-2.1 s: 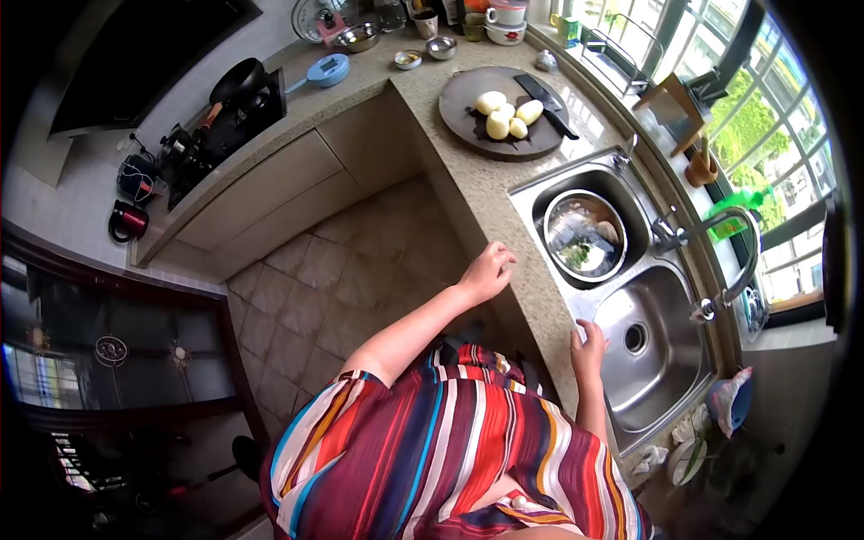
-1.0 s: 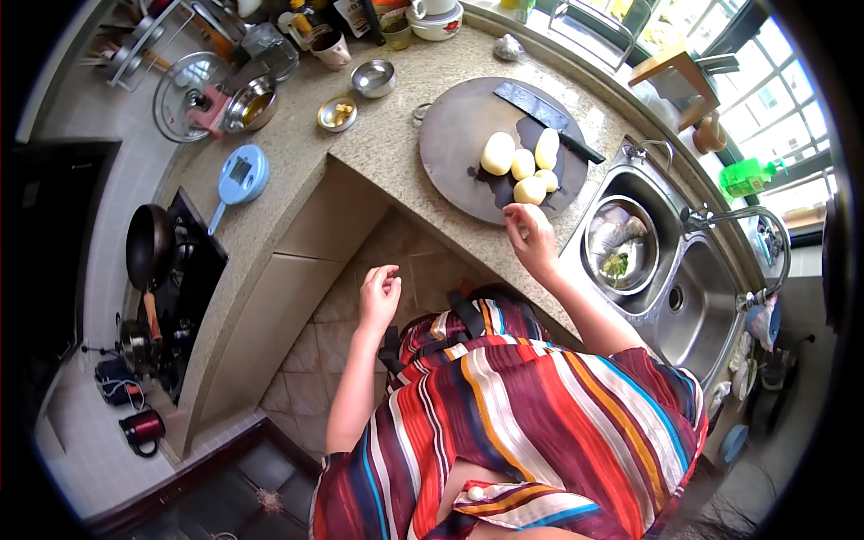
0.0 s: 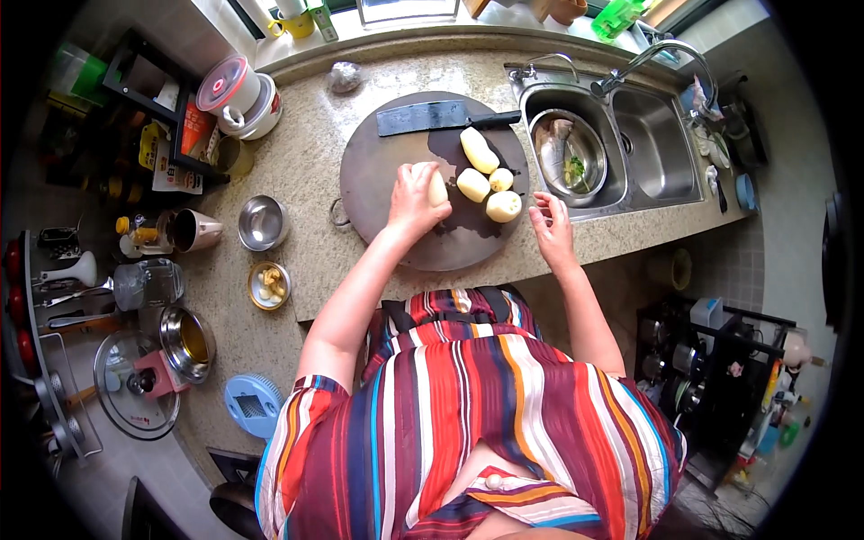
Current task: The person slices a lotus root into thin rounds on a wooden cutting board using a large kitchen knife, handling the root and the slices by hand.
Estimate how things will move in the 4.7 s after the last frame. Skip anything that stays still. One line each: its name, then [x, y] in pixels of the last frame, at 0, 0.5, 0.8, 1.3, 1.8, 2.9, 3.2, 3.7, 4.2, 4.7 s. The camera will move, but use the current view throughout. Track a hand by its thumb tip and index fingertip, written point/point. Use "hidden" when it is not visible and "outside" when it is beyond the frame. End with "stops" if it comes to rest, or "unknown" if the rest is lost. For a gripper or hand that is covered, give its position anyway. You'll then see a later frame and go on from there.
large black-handled kitchen knife: [443, 117] [443, 117] [443, 117] [443, 117] [450, 114] [540, 124] [538, 122] [555, 108] [491, 146] [449, 184]
large peeled lotus root segment: [433, 186] [384, 194] [383, 194] [370, 193] [370, 193] [370, 193] [370, 193] [374, 188] [403, 206] [407, 210]
plump peeled lotus root segment: [504, 207] [494, 196] [423, 151] [430, 139] [428, 137] [420, 130] stops
long curved peeled lotus root segment: [478, 148] [478, 148] [478, 148] [478, 148] [478, 148] [466, 125] [458, 124] [471, 123] stops
small round peeled lotus root piece: [501, 180] [501, 180] [501, 180] [501, 180] [501, 180] [496, 151] [490, 145] stops
left hand: [444, 205]/[434, 165] [401, 212]/[386, 169] [402, 206]/[377, 171] [426, 163]/[416, 129] [429, 158]/[427, 124] [498, 163]/[495, 141] [492, 164]/[487, 133] [400, 193]/[370, 165] [415, 207]/[403, 182] [415, 203]/[414, 191]
right hand: [527, 214]/[537, 193] [491, 215]/[497, 182] [417, 160]/[432, 138] [462, 123]/[457, 114] [493, 136]/[489, 121] [552, 187]/[557, 180] [552, 185]/[555, 179] [554, 157]/[557, 142] [526, 195]/[520, 176] [494, 224]/[485, 203]

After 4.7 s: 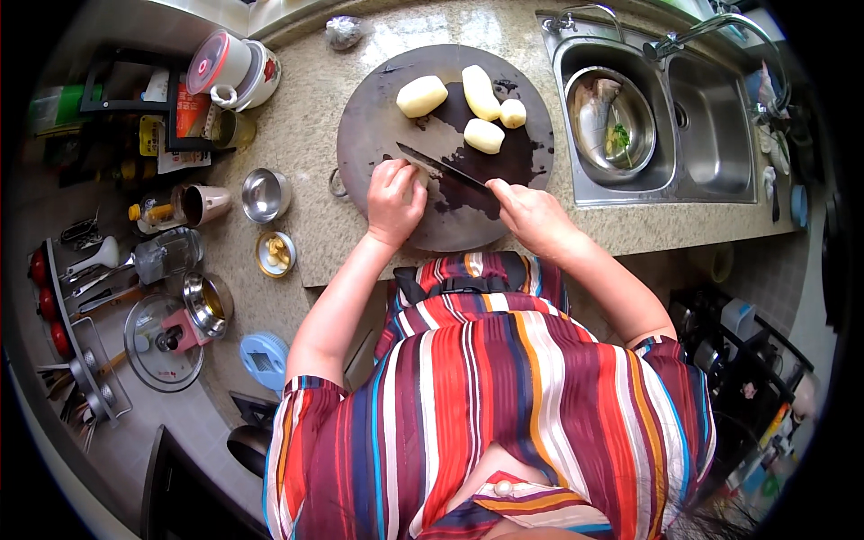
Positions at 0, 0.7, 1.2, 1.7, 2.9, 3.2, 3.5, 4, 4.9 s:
large black-handled kitchen knife: [447, 169] [436, 181] [434, 178] [436, 181] [440, 181] [433, 176] [438, 179] [431, 176] [426, 171]
right hand: [503, 210]/[495, 186] [510, 231]/[501, 212] [490, 216]/[486, 201] [502, 221]/[494, 205] [512, 220]/[504, 202] [487, 208]/[483, 194] [507, 217]/[501, 201] [485, 206]/[482, 193] [488, 203]/[484, 191]

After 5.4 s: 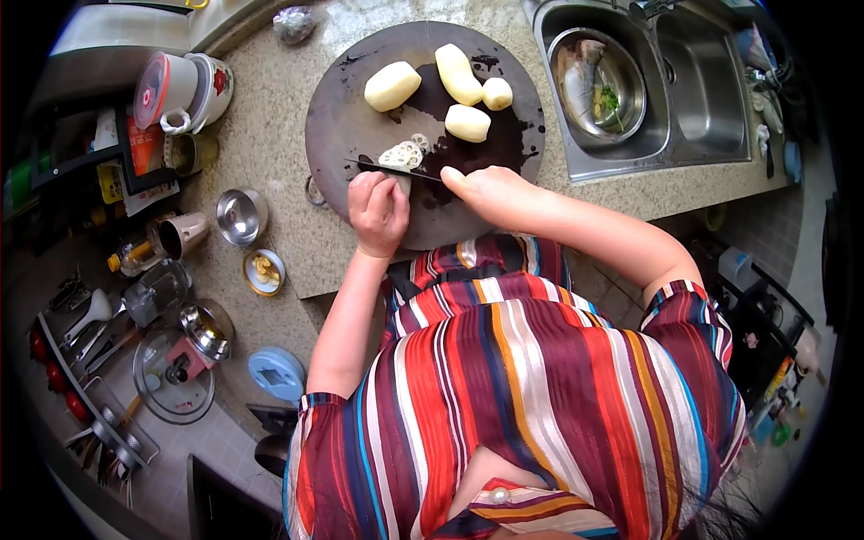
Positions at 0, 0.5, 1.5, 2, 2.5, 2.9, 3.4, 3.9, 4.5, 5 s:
right hand: [469, 195]/[463, 183] [496, 203]/[490, 190] [472, 196]/[466, 184] [468, 191]/[465, 181] [497, 208]/[489, 192] [471, 198]/[466, 187] [488, 205]/[481, 190] [461, 190]/[456, 179] [464, 196]/[458, 184] [484, 206]/[475, 191]

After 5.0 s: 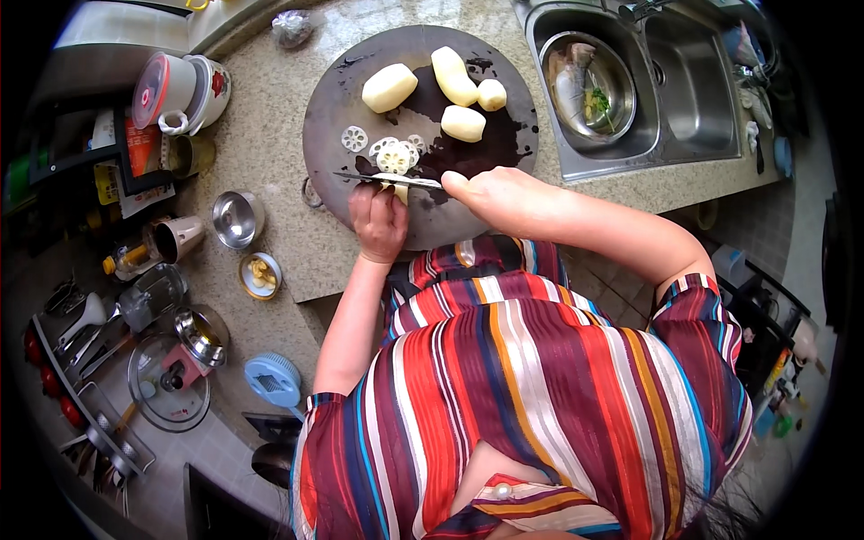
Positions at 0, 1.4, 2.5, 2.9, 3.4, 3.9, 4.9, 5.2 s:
right hand: [479, 206]/[471, 191] [463, 199]/[455, 187] [455, 195]/[451, 183] [479, 203]/[472, 190] [481, 202]/[472, 191] [454, 193]/[444, 181] [454, 198]/[448, 186] [465, 201]/[454, 186]

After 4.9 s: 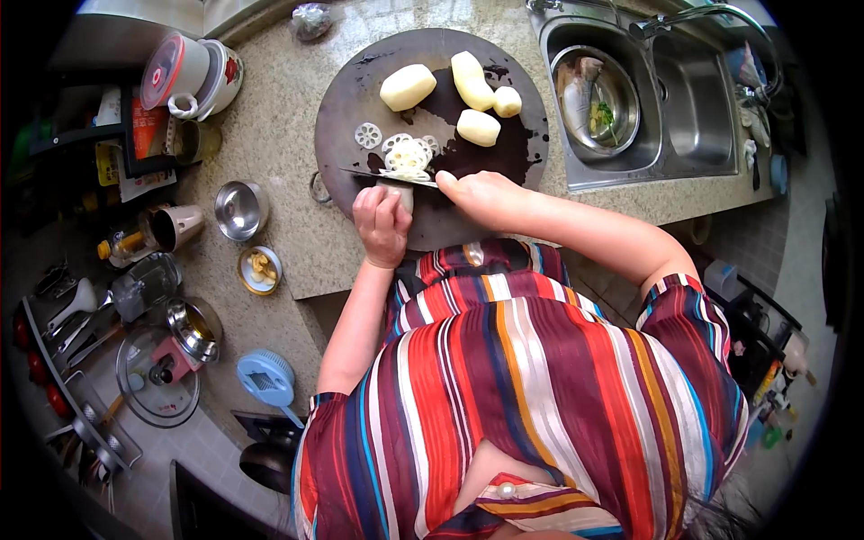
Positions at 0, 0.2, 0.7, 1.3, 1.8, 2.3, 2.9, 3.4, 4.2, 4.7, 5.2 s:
right hand: [462, 198]/[457, 187] [474, 201]/[465, 186] [479, 206]/[469, 193] [475, 202]/[465, 188] [468, 203]/[462, 191] [485, 208]/[475, 195] [458, 196]/[451, 185] [486, 207]/[476, 192] [457, 200]/[452, 189] [479, 207]/[471, 193] [484, 212]/[477, 197]

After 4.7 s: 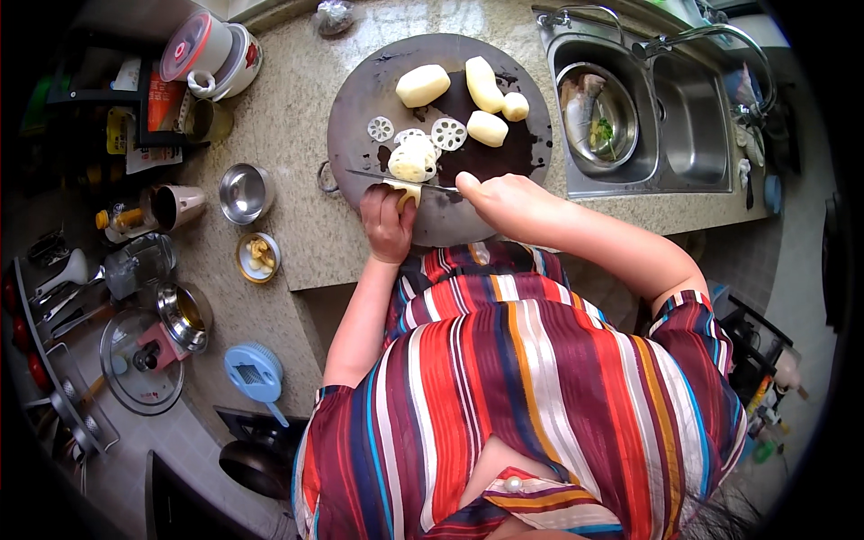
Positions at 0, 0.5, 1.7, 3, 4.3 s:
right hand: [486, 206]/[480, 191] [491, 210]/[485, 195] [486, 208]/[477, 194] [465, 199]/[462, 186] [459, 205]/[453, 192]

